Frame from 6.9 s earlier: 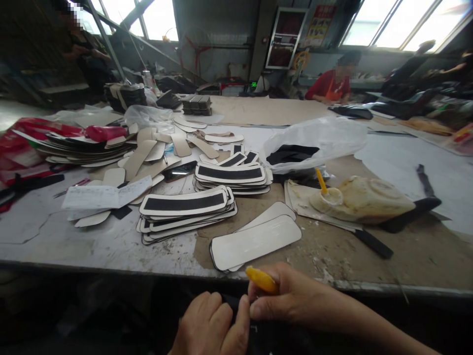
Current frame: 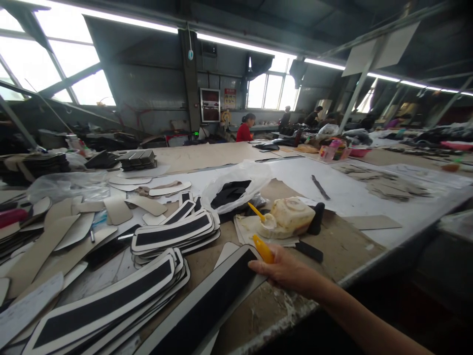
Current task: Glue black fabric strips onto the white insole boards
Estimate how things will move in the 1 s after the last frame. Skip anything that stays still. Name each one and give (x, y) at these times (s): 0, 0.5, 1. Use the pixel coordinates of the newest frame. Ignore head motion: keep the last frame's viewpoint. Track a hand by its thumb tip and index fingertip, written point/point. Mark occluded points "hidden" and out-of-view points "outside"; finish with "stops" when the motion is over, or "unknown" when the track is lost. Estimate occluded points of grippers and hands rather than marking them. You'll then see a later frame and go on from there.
yellow-handled glue brush: (264, 250) (274, 251) (277, 254)
black fabric strip: (208, 309) (220, 304) (214, 313)
white insole board: (208, 309) (220, 304) (218, 315)
right hand: (249, 263)/(260, 266) (254, 266)/(270, 274) (254, 269)/(272, 281)

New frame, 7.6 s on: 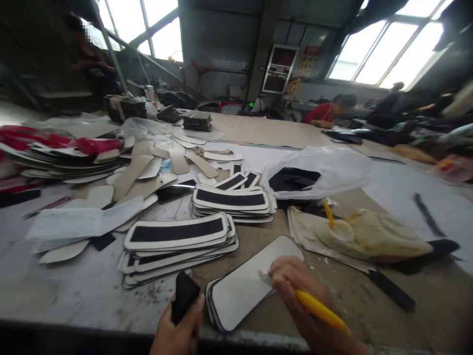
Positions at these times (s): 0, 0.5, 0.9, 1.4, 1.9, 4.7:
yellow-handled glue brush: (310, 303) (246, 328) (271, 335) outside (287, 301) (279, 246)
bundle of black fabric strips: hidden (210, 334) (228, 348) outside (187, 338) hidden
black fabric strip: hidden hidden hidden hidden (284, 333) (242, 289)
right hand: (274, 286)/(272, 298) (232, 326)/(234, 343) (267, 328)/(267, 341) (264, 341)/(240, 323) (272, 305)/(284, 321) (276, 255)/(284, 255)

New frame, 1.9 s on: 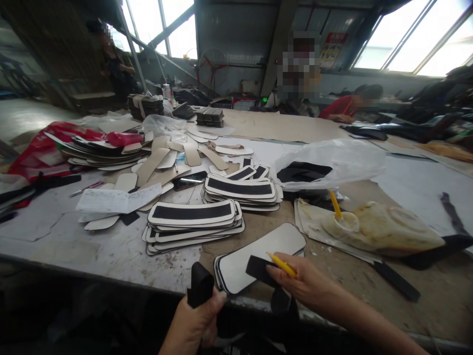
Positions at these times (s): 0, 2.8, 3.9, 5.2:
yellow-handled glue brush: (284, 266) (283, 231) (306, 235) (323, 242)
bundle of black fabric strips: (200, 285) hidden (206, 270) hidden
white insole board: (261, 255) (261, 255) (253, 260) (251, 263)
black fabric strip: (279, 289) (243, 266) (253, 262) (249, 262)
right hand: (271, 267)/(280, 281) (280, 237)/(288, 240) (295, 235)/(299, 239) (301, 242)/(305, 252)

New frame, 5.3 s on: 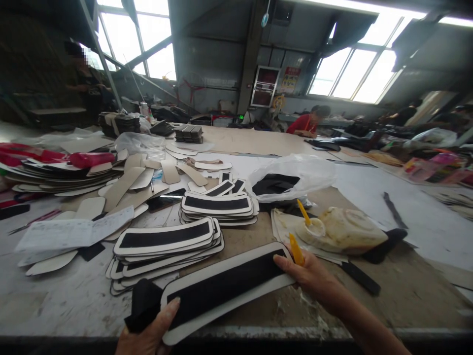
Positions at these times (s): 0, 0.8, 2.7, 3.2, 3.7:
yellow-handled glue brush: (296, 250) (308, 254) (365, 207) (327, 213) (364, 238)
bundle of black fabric strips: hidden (152, 295) hidden hidden (181, 291)
white insole board: (228, 286) (244, 281) (176, 235) stops
black fabric strip: (228, 285) (243, 281) (176, 234) stops
right hand: (275, 257)/(281, 269) (282, 258)/(279, 260) (348, 197)/(340, 214) (312, 212)/(316, 218) (331, 224)/(329, 235)

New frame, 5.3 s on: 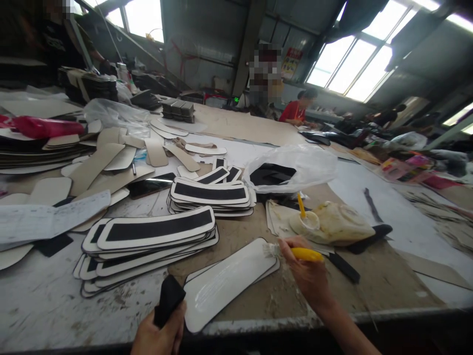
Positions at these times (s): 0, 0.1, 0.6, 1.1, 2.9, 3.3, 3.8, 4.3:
yellow-handled glue brush: (297, 253) (298, 256) (212, 312) (233, 311) outside (218, 284) (202, 285) (267, 271)
bundle of black fabric strips: (169, 300) (166, 301) (167, 329) (198, 343) outside (159, 312) (167, 303) (167, 302)
black fabric strip: hidden hidden hidden hidden hidden (262, 311) (250, 307) (232, 296)
left hand: (186, 297)/(175, 337) (186, 296)/(175, 327) (187, 332)/outside outside outside (184, 307)/(174, 316) (190, 301)/(180, 322) (188, 302)/(175, 338)
right hand: (281, 242)/(282, 250) (285, 244)/(285, 252) (193, 326)/(191, 326) (220, 319)/(231, 326) outside (214, 294)/(216, 299) (209, 288)/(207, 289) (260, 277)/(264, 281)

